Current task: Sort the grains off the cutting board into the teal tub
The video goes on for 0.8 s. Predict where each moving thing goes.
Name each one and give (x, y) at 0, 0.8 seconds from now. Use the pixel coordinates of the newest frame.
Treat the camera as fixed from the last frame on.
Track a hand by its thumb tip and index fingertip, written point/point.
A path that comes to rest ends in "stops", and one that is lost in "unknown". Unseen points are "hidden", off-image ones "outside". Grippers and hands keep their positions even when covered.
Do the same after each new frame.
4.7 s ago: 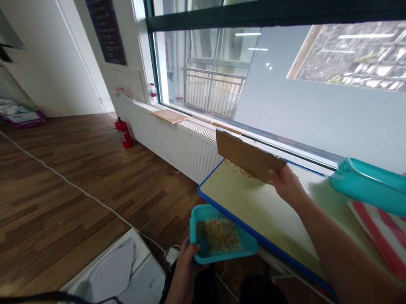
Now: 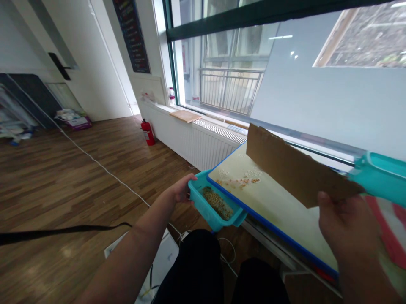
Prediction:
brown cardboard sheet: (295, 169) (282, 180)
right hand: (323, 198)/(323, 197) (302, 209)/(306, 201)

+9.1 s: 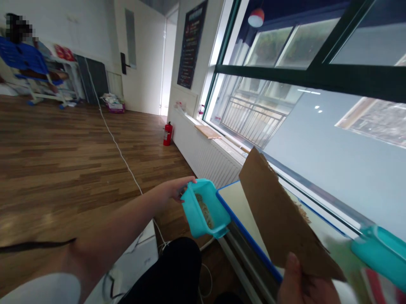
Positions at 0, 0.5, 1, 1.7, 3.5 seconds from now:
teal plastic tub: (205, 209) (204, 191) (265, 234) (268, 241) (232, 172)
brown cardboard sheet: hidden hidden (354, 225) (376, 235) (322, 271)
left hand: (197, 181)/(193, 186) (181, 166)/(179, 179) (240, 195)/(242, 208) (242, 225)/(240, 227) (214, 162)/(213, 159)

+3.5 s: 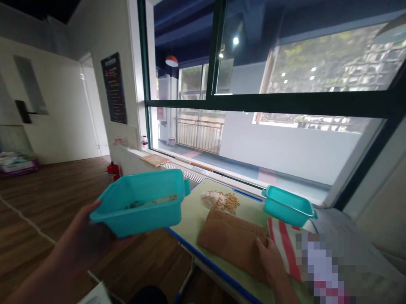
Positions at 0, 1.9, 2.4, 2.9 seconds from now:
teal plastic tub: (142, 203) hidden (193, 238) (140, 242)
left hand: (112, 205)/(124, 198) (269, 240)/(269, 238) (168, 246)/(167, 241) (132, 252)/(143, 241)

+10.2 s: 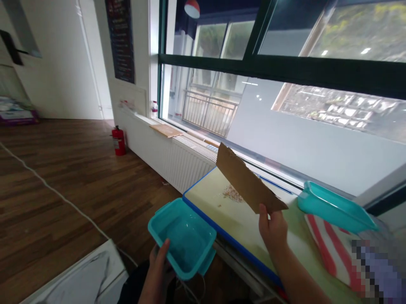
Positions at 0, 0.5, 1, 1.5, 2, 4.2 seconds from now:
teal plastic tub: (183, 237) (194, 237) (192, 236) (193, 236) (195, 237) (188, 219)
brown cardboard sheet: (247, 181) (239, 182) (237, 183) (237, 184) (236, 187) (228, 193)
left hand: (168, 235)/(165, 238) (182, 236)/(174, 237) (180, 234)/(174, 235) (181, 235)/(174, 235) (182, 234)/(176, 234) (171, 208)/(171, 210)
right hand: (261, 206)/(260, 207) (254, 203)/(253, 207) (251, 203)/(251, 206) (250, 204)/(250, 207) (248, 206)/(249, 210) (234, 211)/(241, 222)

